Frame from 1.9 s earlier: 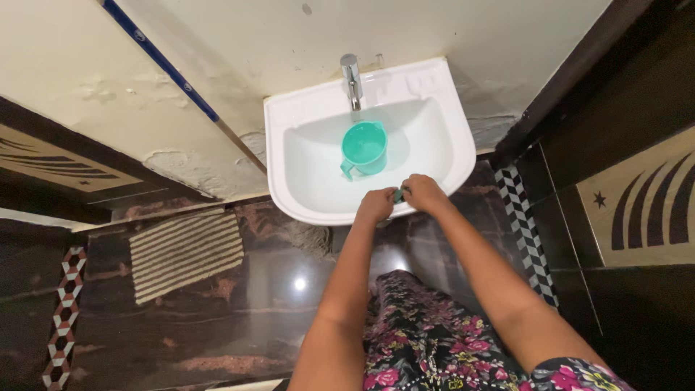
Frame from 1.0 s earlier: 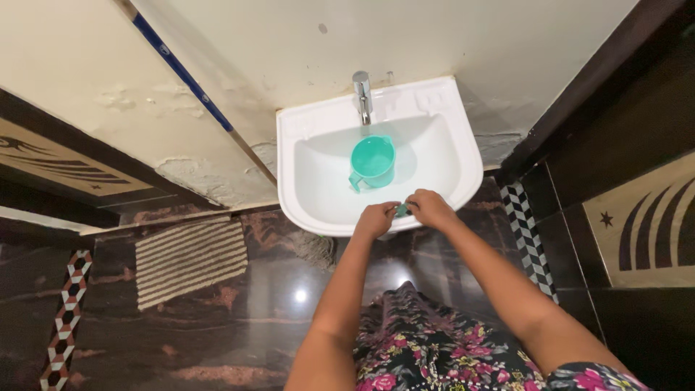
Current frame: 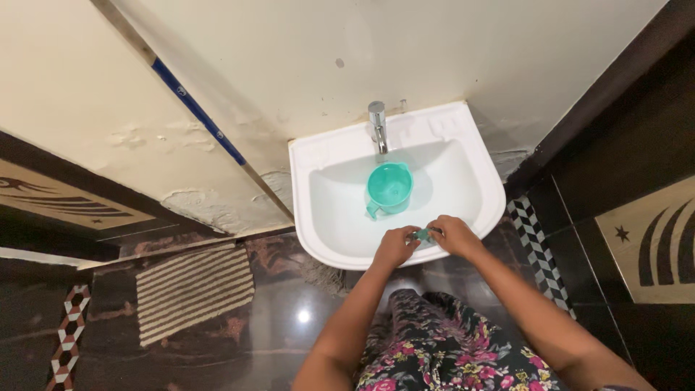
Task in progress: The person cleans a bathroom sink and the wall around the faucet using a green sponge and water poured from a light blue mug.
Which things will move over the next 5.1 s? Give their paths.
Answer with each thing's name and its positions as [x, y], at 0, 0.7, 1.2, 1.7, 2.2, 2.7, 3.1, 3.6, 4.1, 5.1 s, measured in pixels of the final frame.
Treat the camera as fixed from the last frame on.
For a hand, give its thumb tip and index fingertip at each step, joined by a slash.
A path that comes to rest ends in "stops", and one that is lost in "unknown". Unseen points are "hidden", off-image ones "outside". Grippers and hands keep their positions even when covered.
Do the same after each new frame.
green scouring sponge: [422, 235] [428, 194] [423, 140] [411, 97] [405, 109] [406, 113] [406, 113] [391, 119] [389, 111] [390, 110]
left hand: [419, 242]/[419, 229] [418, 194]/[420, 185] [401, 143]/[389, 135] [392, 129]/[376, 124] [389, 128]/[377, 124] [389, 129]/[376, 126] [388, 129]/[377, 126] [389, 131]/[378, 126] stops
right hand: [430, 233]/[429, 227] [431, 197]/[431, 190] [423, 142]/[427, 135] [419, 99]/[417, 90] [412, 112]/[408, 104] [411, 114]/[410, 106] [414, 115]/[409, 106] [394, 122]/[392, 115] [393, 110]/[396, 107] [393, 112]/[396, 109]

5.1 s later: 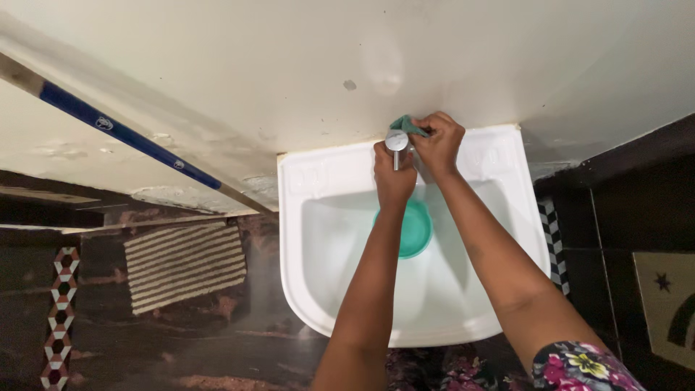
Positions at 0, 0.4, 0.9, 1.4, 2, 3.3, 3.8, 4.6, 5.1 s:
green scouring sponge: [408, 126] [411, 123] [413, 123] [437, 120] [451, 129] [465, 126] [474, 120] [405, 105] [394, 106]
left hand: [409, 154]/[393, 145] [407, 157]/[393, 146] [408, 155]/[393, 146] [405, 157]/[393, 146] [408, 156]/[393, 148] [407, 155]/[392, 146] [403, 151]/[385, 144] [407, 150]/[390, 135] [408, 148]/[392, 129]
right hand: [412, 129]/[416, 126] [416, 124]/[423, 122] [419, 128]/[425, 122] [443, 117]/[451, 118] [459, 128]/[461, 122] [470, 119]/[478, 120] [476, 121]/[482, 116] [417, 123]/[393, 107] [411, 126]/[395, 118]

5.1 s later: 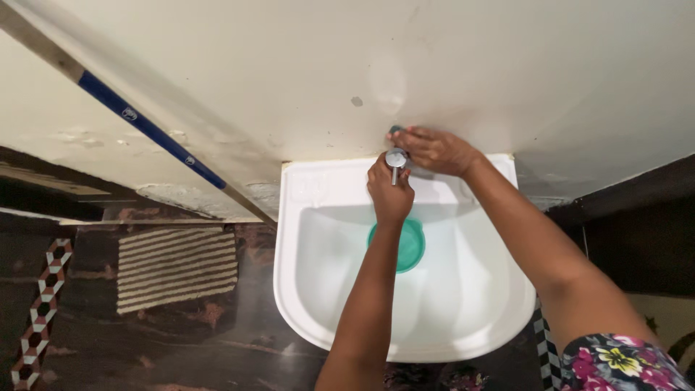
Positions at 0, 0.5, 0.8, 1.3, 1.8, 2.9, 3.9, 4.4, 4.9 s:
green scouring sponge: [396, 133] [373, 139] [358, 145] [358, 146] [359, 149] [360, 151] [351, 152] [350, 151] [349, 144]
left hand: [406, 172]/[393, 153] [373, 165]/[355, 143] [368, 147]/[356, 139] [369, 148]/[354, 151] [368, 149]/[355, 153] [365, 153]/[356, 157] [353, 154]/[346, 159] [350, 153]/[344, 159] [345, 145]/[337, 150]
right hand: [410, 152]/[397, 143] [395, 141]/[389, 135] [376, 146]/[374, 143] [377, 151]/[378, 150] [377, 151]/[378, 158] [368, 147]/[381, 151] [360, 151]/[375, 155] [364, 149]/[375, 156] [361, 150]/[379, 161]

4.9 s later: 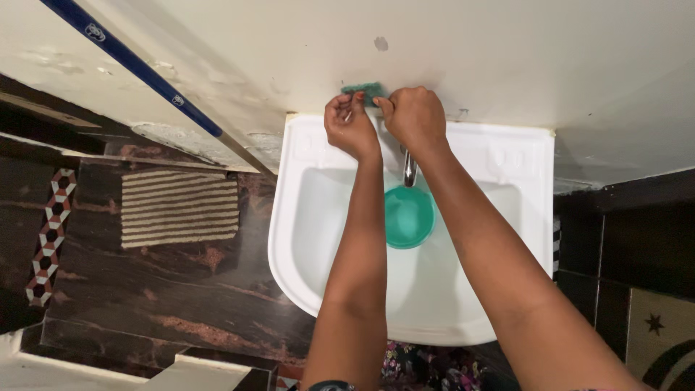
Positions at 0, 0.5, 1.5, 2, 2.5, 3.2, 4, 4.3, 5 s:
green scouring sponge: [364, 92] [365, 95] [351, 91] [350, 91] [352, 98] [346, 104] [327, 101] [323, 93] [348, 104]
left hand: [359, 93]/[349, 97] [373, 93]/[353, 98] [347, 84]/[341, 101] [347, 88]/[338, 102] [351, 91]/[341, 104] [345, 95]/[337, 110] [323, 95]/[319, 110] [320, 87]/[315, 100] [345, 101]/[339, 108]
right hand: [377, 101]/[396, 116] [391, 113]/[398, 113] [390, 112]/[395, 110] [392, 114]/[395, 111] [390, 113]/[395, 110] stops

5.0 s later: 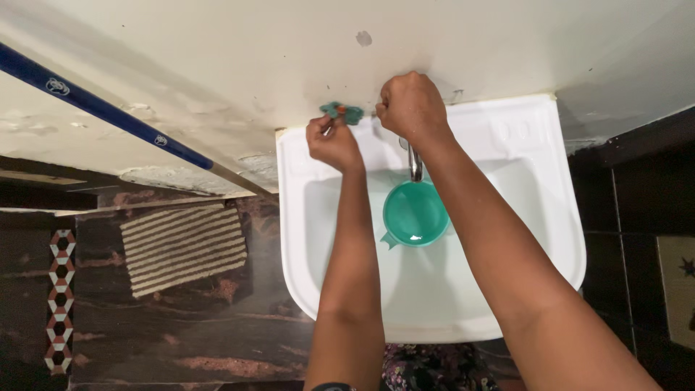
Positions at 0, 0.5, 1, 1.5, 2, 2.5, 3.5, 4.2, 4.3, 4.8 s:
green scouring sponge: [342, 113] [370, 114] [365, 101] [368, 104] [367, 104] [366, 92] [367, 40] outside outside outside
left hand: [339, 111]/[334, 119] [362, 120]/[364, 116] [354, 107]/[358, 107] [360, 111]/[363, 111] [360, 106]/[359, 108] [358, 98]/[357, 100] [356, 47]/[363, 43] [390, 4]/outside [385, 19]/outside [412, 37]/outside
right hand: [384, 109]/[391, 110] [388, 108]/[389, 107] [389, 109]/[390, 109] [380, 111]/[387, 108] [370, 99]/[390, 108] [373, 103]/[386, 98] [382, 47]/[383, 33] [416, 41]/outside [411, 39]/outside [428, 41]/outside

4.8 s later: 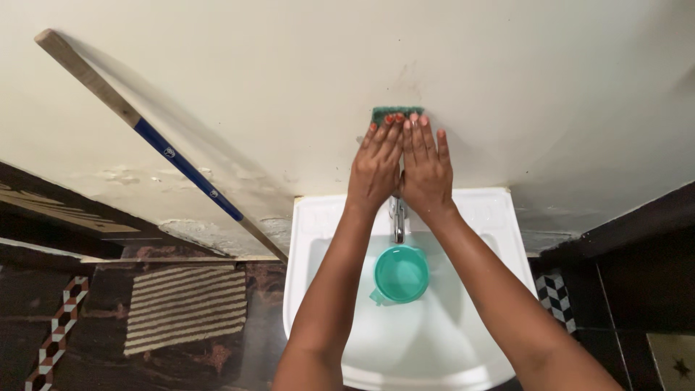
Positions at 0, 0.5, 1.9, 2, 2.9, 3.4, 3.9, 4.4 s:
green scouring sponge: [396, 116] [404, 80] [418, 94] [420, 86] [440, 97] [462, 64] [474, 76] [480, 94]
left hand: [393, 149]/[404, 118] [395, 124]/[413, 82] [395, 146]/[428, 98] [399, 142]/[427, 90] [416, 157]/[449, 104] [436, 123]/[473, 73] [444, 127]/[484, 80] [458, 147]/[490, 101]
right hand: [404, 152]/[410, 118] [419, 118]/[422, 79] [446, 146]/[434, 97] [447, 140]/[440, 92] [461, 151]/[460, 100] [478, 124]/[483, 72] [495, 131]/[493, 77] [498, 153]/[501, 100]

